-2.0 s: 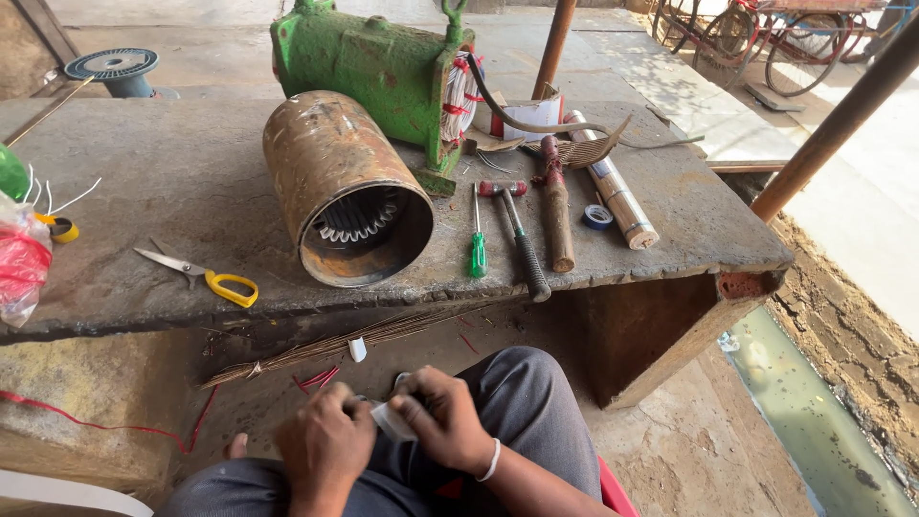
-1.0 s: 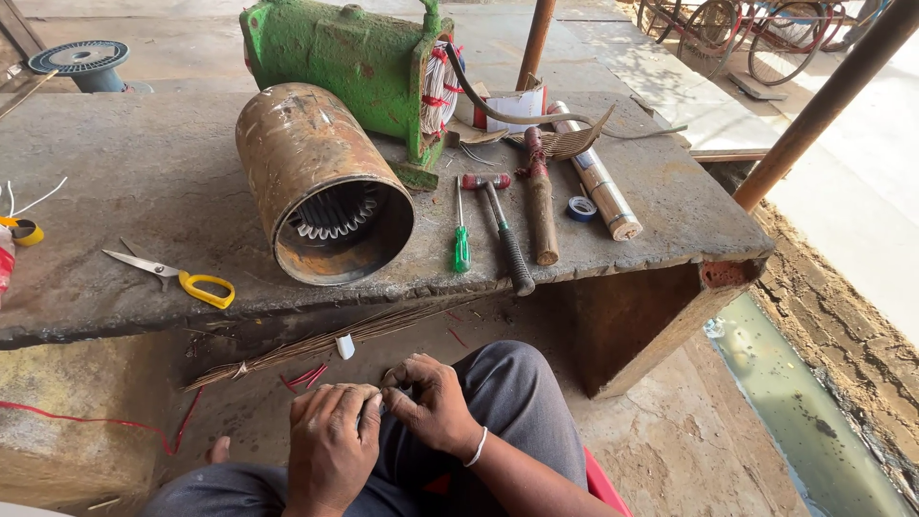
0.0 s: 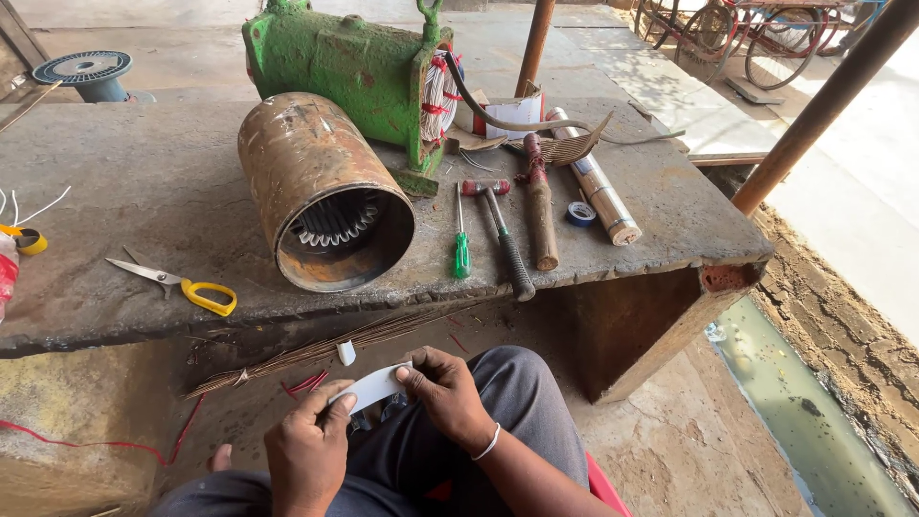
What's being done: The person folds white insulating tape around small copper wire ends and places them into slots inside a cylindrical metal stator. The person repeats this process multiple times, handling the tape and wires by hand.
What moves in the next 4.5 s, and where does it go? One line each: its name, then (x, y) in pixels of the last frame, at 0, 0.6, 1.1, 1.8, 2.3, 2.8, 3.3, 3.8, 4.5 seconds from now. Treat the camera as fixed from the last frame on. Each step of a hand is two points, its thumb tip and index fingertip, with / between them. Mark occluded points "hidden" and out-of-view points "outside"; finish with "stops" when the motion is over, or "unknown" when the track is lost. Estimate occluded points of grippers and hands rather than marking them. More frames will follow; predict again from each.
white insulating strip: (370, 388) (366, 419) (371, 415) (363, 414) (366, 396) (370, 393) (373, 411) (376, 409) (355, 412)
left hand: (348, 395)/(345, 384) (345, 409)/(348, 394) (350, 409)/(353, 406) (366, 412)/(362, 409) (346, 401)/(342, 398) (337, 394)/(334, 393) (352, 400)/(354, 396) (367, 395)/(359, 389) (338, 387)/(340, 390)
right hand: (401, 372)/(398, 372) (373, 443)/(361, 411) (372, 419)/(385, 405) (377, 413)/(380, 410) (388, 394)/(393, 392) (394, 376)/(393, 381) (373, 431)/(369, 399) (377, 427)/(379, 405) (374, 438)/(341, 406)

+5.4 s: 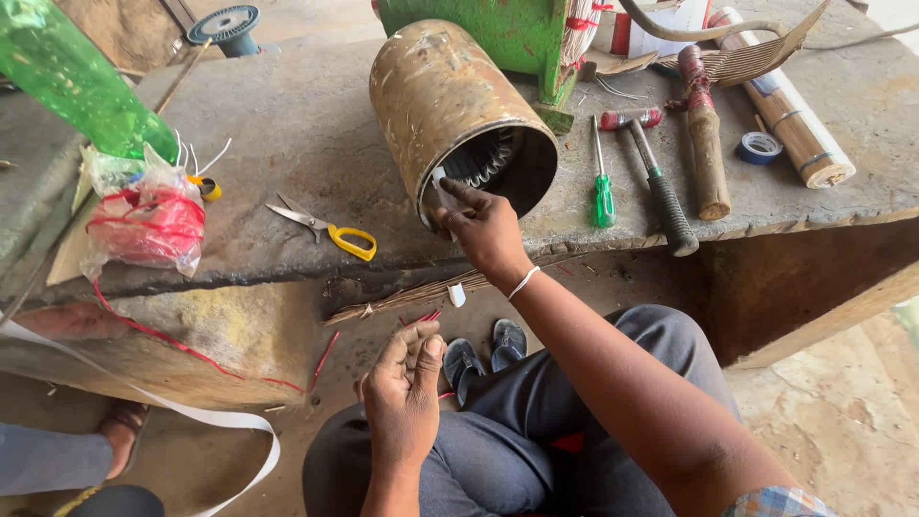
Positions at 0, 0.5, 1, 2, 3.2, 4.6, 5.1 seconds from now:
yellow-handled scissors: (326, 228) (326, 228) (326, 228) (326, 228) (326, 228) (313, 232) (297, 217)
left hand: (435, 339)/(435, 327) (435, 344)/(436, 337) (436, 343)/(437, 341) (452, 351)/(444, 347) (457, 358)/(451, 348) (381, 265)/(329, 226) (290, 262)/(282, 259)
right hand: (441, 212)/(444, 182) (429, 219)/(433, 188) (421, 208)/(429, 181) (417, 184)/(437, 201) (418, 190)/(456, 177) (462, 305)/(468, 296) (479, 292)/(483, 283)

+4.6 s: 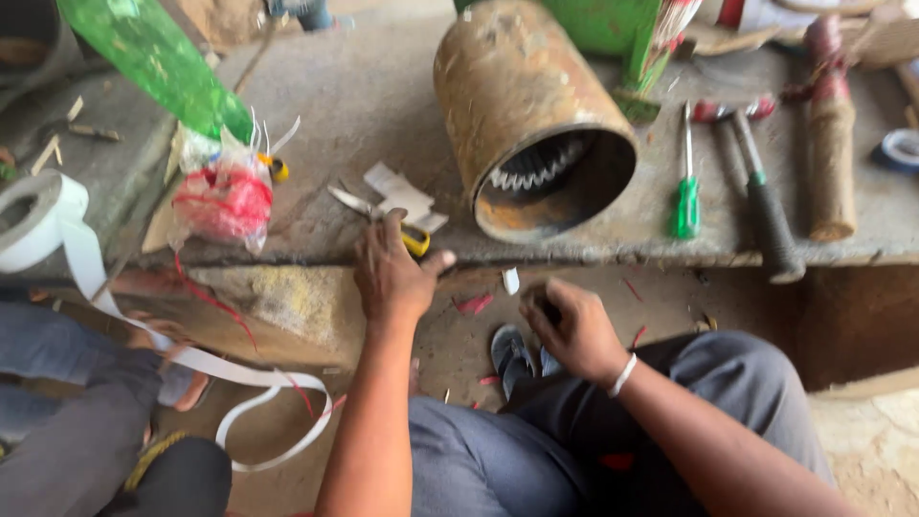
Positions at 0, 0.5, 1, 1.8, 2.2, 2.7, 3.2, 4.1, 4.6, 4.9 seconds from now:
yellow-handled scissors: (382, 220) (368, 201) (340, 194) (402, 217) stops
white insulating strip: (408, 201) (408, 201) (408, 201) (408, 201) (408, 201) (420, 208) (409, 223) (590, 413) (576, 428) (580, 431)
left hand: (445, 256)/(398, 213) (359, 243)/(352, 239) (324, 243)/(328, 231) (472, 244)/(436, 223) (462, 260)/(450, 228) (474, 265)/(439, 229) (392, 230)/(380, 207) (566, 364)/(554, 336) (560, 357)/(559, 348) (566, 360)/(561, 346)
right hand: (525, 306)/(532, 296) (543, 293)/(549, 284) (541, 297)/(545, 290) (540, 302)/(546, 296) (544, 301)/(551, 292) (545, 301)/(551, 293) (551, 299)/(557, 294) (573, 364)/(577, 331) (579, 364)/(574, 350) (581, 365)/(574, 350)

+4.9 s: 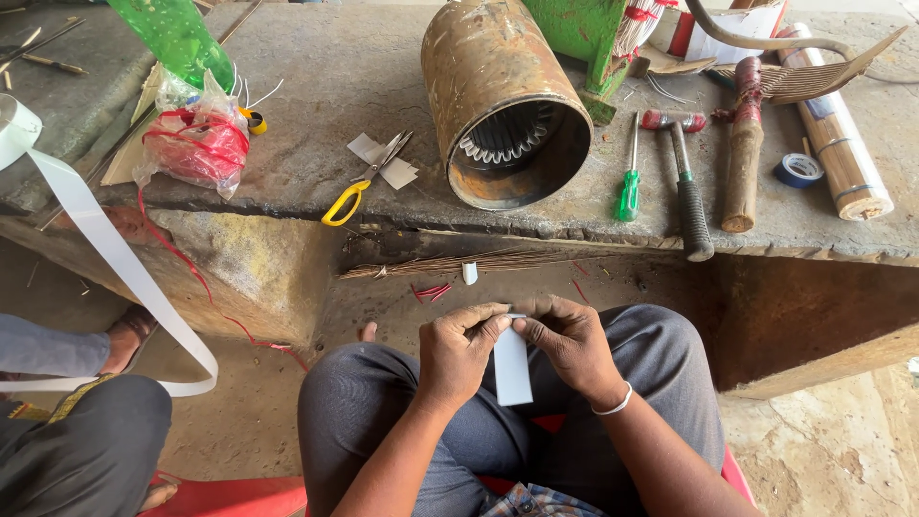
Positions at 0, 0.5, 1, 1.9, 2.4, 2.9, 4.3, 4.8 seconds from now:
white insulating strip: (511, 362) (512, 360) (512, 365) (510, 359) (504, 356) (503, 362) (519, 375) (495, 381)
left hand: (506, 317)/(502, 306) (508, 318)/(507, 307) (509, 320)/(507, 314) (506, 322)/(510, 323) (503, 319)/(506, 322) (489, 340)/(492, 335) (490, 340)/(490, 337) (500, 343)/(503, 336)
right hand: (519, 325)/(514, 313) (522, 322)/(514, 308) (520, 322)/(513, 314) (525, 319)/(513, 317) (526, 323)/(516, 323) (521, 340)/(512, 336) (530, 346)/(521, 347) (521, 354)/(521, 349)

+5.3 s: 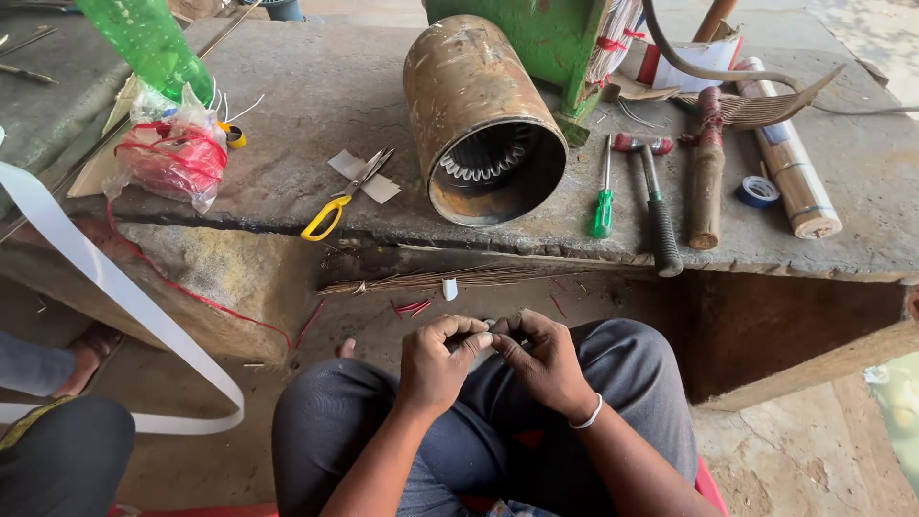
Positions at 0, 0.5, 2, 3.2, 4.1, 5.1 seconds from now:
white insulating strip: (484, 349) hidden (469, 344) (478, 365) (466, 378) (496, 383)
left hand: (488, 334)/(482, 326) (476, 339)/(471, 339) (468, 350)/(457, 350) (485, 341)/(481, 335) (467, 339)/(470, 330) (480, 342)/(475, 344)
right hand: (494, 341)/(494, 337) (490, 341)/(489, 335) (486, 359)/(490, 354) (493, 341)/(494, 338) (492, 346)/(486, 334) (495, 348)/(492, 347)

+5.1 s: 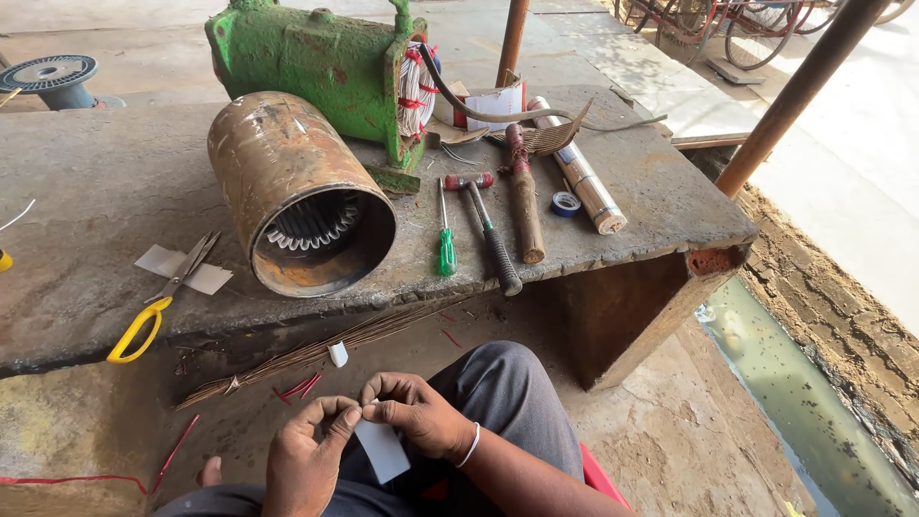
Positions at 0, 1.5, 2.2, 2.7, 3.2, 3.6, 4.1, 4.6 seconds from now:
white insulating strip: (381, 447) (371, 443) (343, 367) (352, 385) (350, 389) (352, 401) (343, 408) (335, 323)
left hand: (356, 409)/(353, 412) (366, 405)/(362, 412) (365, 396)/(336, 369) (316, 397)/(318, 385) (345, 400)/(333, 376) (342, 406)/(330, 384) (336, 413)/(336, 392) (289, 405)/(253, 377)
right hand: (369, 412)/(366, 412) (376, 412)/(381, 383) (381, 378)/(378, 387) (371, 393)/(372, 337) (360, 413)/(354, 380) (357, 424)/(356, 393) (373, 449)/(342, 418) (382, 352)/(344, 342)

